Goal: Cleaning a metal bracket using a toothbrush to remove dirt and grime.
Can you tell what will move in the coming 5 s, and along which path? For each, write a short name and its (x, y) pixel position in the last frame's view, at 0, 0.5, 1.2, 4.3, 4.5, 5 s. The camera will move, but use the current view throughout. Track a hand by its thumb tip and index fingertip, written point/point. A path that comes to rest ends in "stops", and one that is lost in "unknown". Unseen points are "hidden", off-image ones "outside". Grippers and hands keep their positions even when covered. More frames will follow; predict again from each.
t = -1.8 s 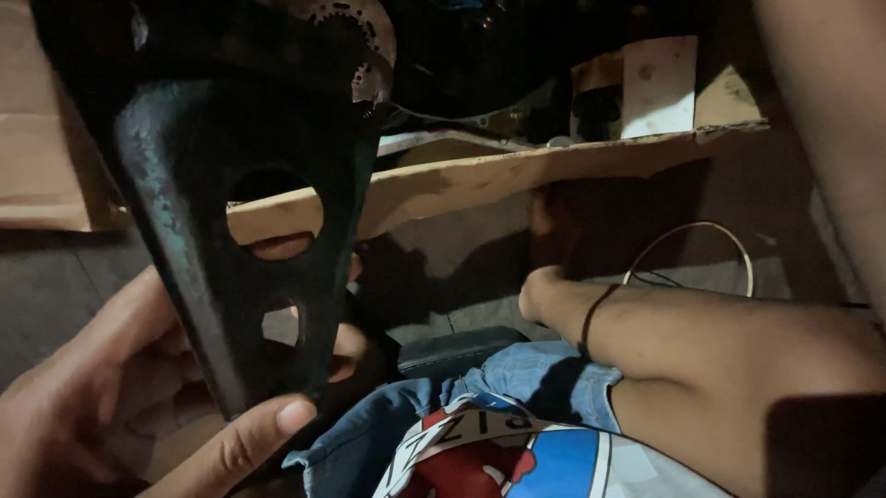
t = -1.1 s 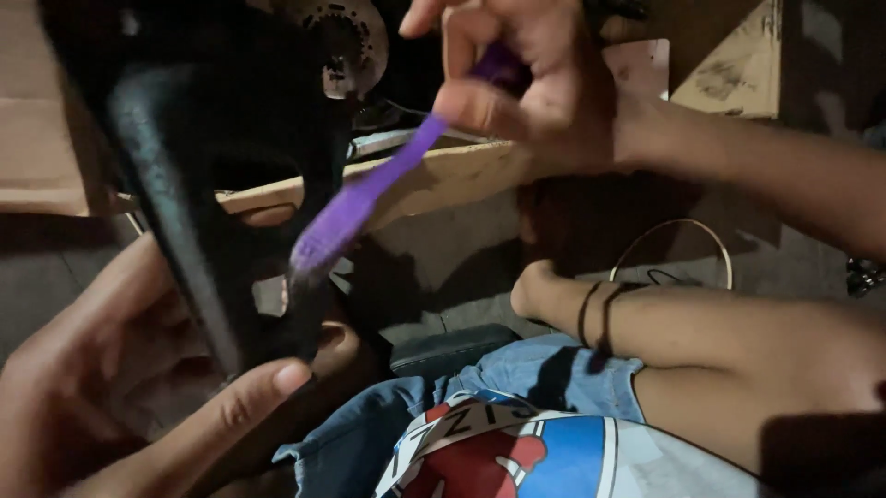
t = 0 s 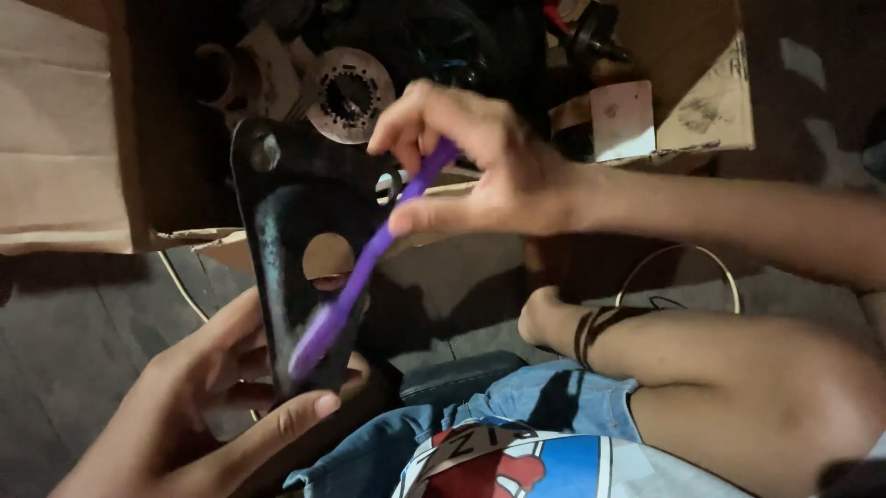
dark triangular metal bracket: (307, 242) (310, 235) (306, 234) (357, 250) (367, 252) (381, 252)
purple toothbrush: (371, 256) (365, 270) (376, 135) (290, 263) (300, 265) (321, 274)
left hand: (328, 415)/(333, 297) (332, 407)/(334, 290) (330, 404)/(331, 287) (356, 398)/(373, 283) (364, 395)/(377, 287) (374, 392)/(383, 311)
right hand: (395, 221)/(383, 140) (384, 233)/(375, 150) (390, 125)/(428, 104) unknown

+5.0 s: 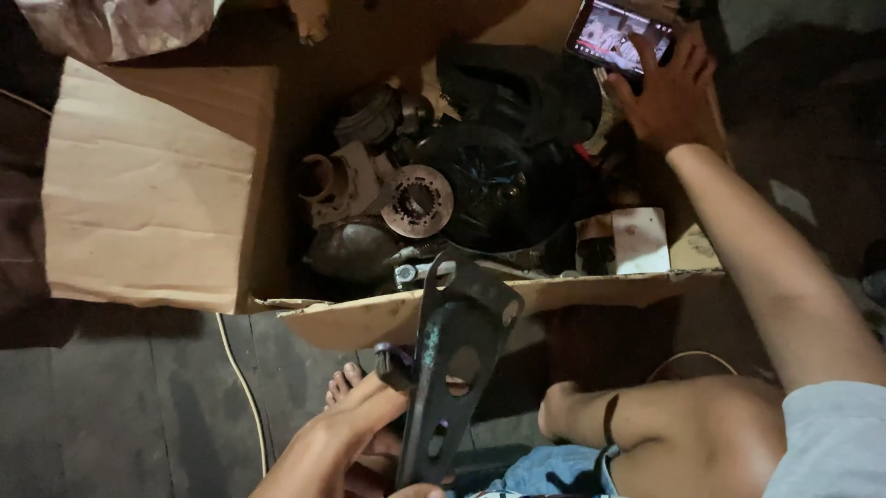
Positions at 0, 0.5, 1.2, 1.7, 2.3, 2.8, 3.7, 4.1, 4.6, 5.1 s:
dark triangular metal bracket: (454, 360) (435, 347) (418, 327) (505, 373) (447, 374) (465, 338) (438, 363) (429, 367) (468, 389) (446, 357)
purple toothbrush: (404, 373) (394, 371) (478, 386) (605, 374) (589, 429) (590, 367) (517, 393) (493, 415) (573, 418) (538, 459)
left hand: (448, 486)/(450, 410) (420, 480)/(446, 385) (438, 430)/(442, 334) outside/(524, 354) outside/(462, 403) (442, 496)/(479, 402) outside/(454, 413) (404, 496)/(431, 426) outside/(489, 407) outside/(458, 392)
right hand: (610, 75)/(635, 29) (631, 54)/(689, 0) (520, 373)/(479, 352) (641, 434)/(636, 399) (655, 456)/(664, 442) (637, 418)/(651, 404) (567, 436)/(574, 419) (539, 455)/(548, 433) (593, 478)/(616, 461) (588, 497)/(596, 478)

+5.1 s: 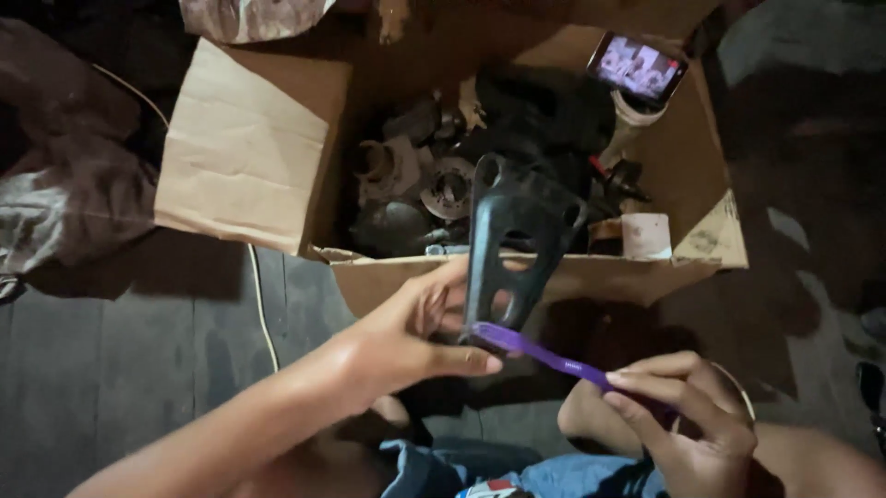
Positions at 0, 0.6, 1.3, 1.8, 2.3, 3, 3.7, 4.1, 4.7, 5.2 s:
dark triangular metal bracket: (515, 246) (505, 242) (498, 252) (504, 255) (503, 260) (502, 257) (505, 256) (498, 253) (493, 259) (490, 268)
purple toothbrush: (572, 368) (552, 364) (578, 367) (585, 358) (594, 359) (614, 352) (600, 358) (563, 377) (556, 381) (617, 339)
left hand: (486, 373)/(522, 277) (462, 354)/(501, 278) (455, 372)/(494, 283) (457, 374)/(497, 288) (463, 377)/(502, 292) (461, 376)/(503, 279) (465, 381)/(500, 301) (463, 378)/(502, 286) (461, 374)/(498, 296) (452, 386)/(500, 298)
right hand: (614, 399)/(622, 379) (601, 395)/(609, 371) (615, 409)/(634, 391) (611, 398)/(629, 384) (618, 400)/(636, 381) (628, 400)/(644, 383) (620, 401)/(635, 384) (600, 405)/(611, 392) (598, 407)/(611, 388) (637, 387)/(643, 365)

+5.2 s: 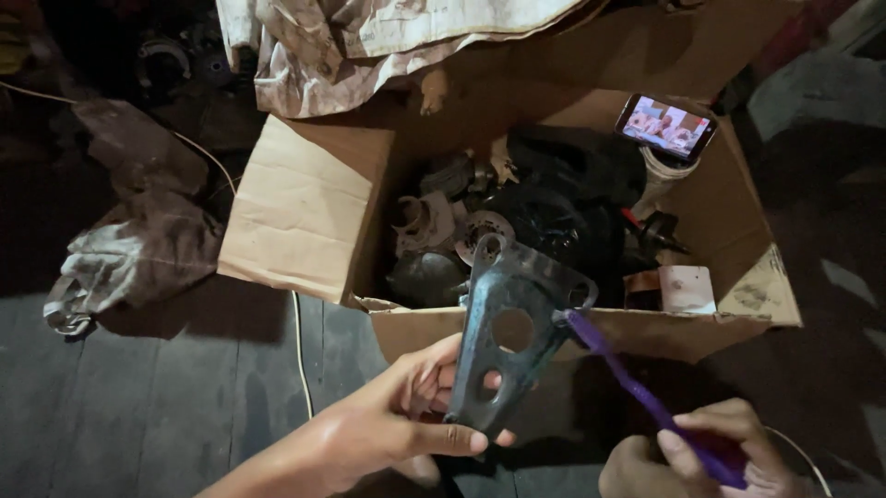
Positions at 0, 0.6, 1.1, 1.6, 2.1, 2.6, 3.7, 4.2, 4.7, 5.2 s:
dark triangular metal bracket: (509, 332) (510, 320) (501, 317) (506, 317) (516, 314) (521, 324) (560, 411) (521, 398) (494, 377) (509, 382)
purple toothbrush: (648, 400) (637, 396) (593, 435) (626, 398) (591, 441) (599, 394) (655, 335) (678, 315) (556, 456) (614, 427)
left hand: (475, 452)/(520, 361) (476, 446)/(507, 360) (476, 438)/(497, 360) (476, 440)/(499, 361) (482, 445)/(520, 344) (486, 447)/(521, 354) (484, 364)/(550, 328) (471, 358)/(548, 314) (459, 334)/(512, 300) (478, 337)/(538, 307)
right hand: (674, 454)/(678, 429) (655, 448)/(666, 428) (640, 468)/(641, 446) (650, 454)/(657, 435) (637, 471)/(643, 450) (630, 435)/(615, 427) (648, 403)/(630, 381) (703, 389)/(691, 376) outside/(596, 481) (660, 468)/(662, 462)

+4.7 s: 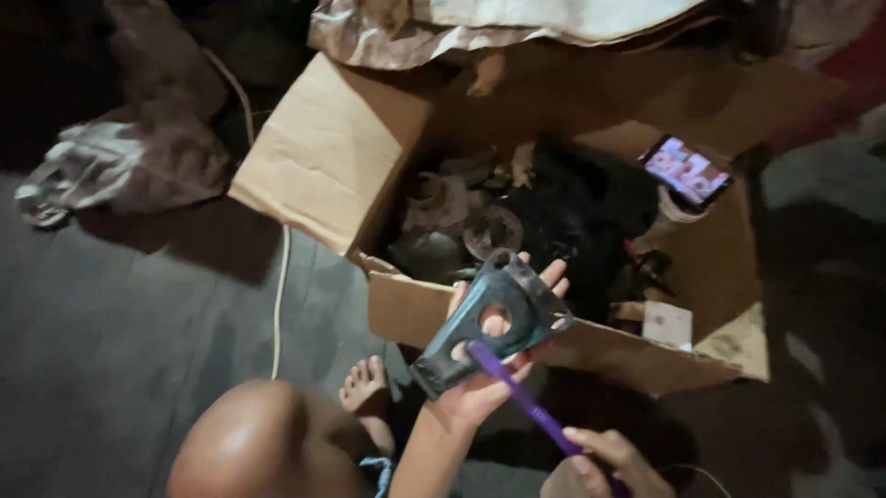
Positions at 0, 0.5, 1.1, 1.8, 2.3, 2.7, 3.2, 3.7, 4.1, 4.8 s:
dark triangular metal bracket: (491, 322) (505, 328) (493, 331) (497, 341) (505, 334) (506, 346) (507, 347) (516, 349) stops
purple toothbrush: (537, 412) (595, 397) (615, 387) (602, 392) (558, 424) (560, 424) (594, 393) (554, 420) (554, 412) (584, 398)
left hand: (464, 278)/(520, 251) (482, 283)/(544, 261) (475, 349)/(503, 266) (486, 340)/(511, 271) (505, 324)/(525, 260) (511, 317)/(525, 274) (495, 324)/(529, 282) (510, 322)/(511, 315) (481, 305)/(518, 296) (503, 357)/(507, 296)
right hand: (576, 458)/(572, 438) (633, 438)/(636, 434) (650, 438)/(654, 436) (637, 440)/(642, 441) (615, 445)/(621, 445) (607, 446)/(614, 446) (633, 432)/(635, 431) (609, 441)/(613, 440) (604, 439)/(609, 440) (626, 432)/(633, 436)

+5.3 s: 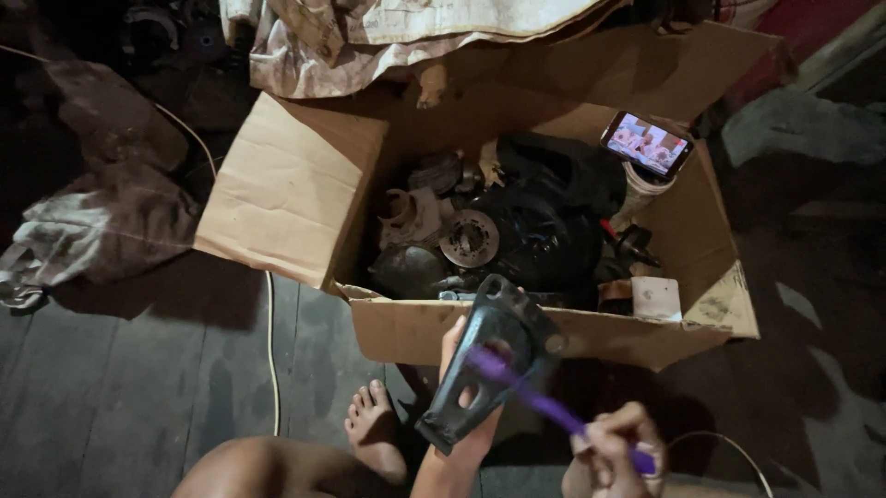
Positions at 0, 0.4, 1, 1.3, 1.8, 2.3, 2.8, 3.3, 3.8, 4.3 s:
purple toothbrush: (554, 409) (531, 427) (565, 398) (576, 395) (536, 415) (558, 398) (560, 402) (535, 427) (569, 400) (588, 362)
left hand: (480, 343)/(484, 321) (479, 323)/(493, 310) (463, 339)/(485, 314) (489, 373)/(485, 315) (474, 343)/(478, 311) (467, 365)/(475, 313) (462, 352)/(477, 312) (468, 333)/(481, 319) (481, 364)/(478, 314) (469, 341)/(485, 320)
right hand: (605, 435)/(608, 436) (589, 442)/(594, 445) (609, 430)/(613, 431) (615, 429)/(618, 429) (592, 435)/(594, 432) (601, 425)/(600, 427) (603, 430)/(603, 431) (591, 437)/(593, 441) (610, 429)/(608, 427) (626, 409)/(615, 407)

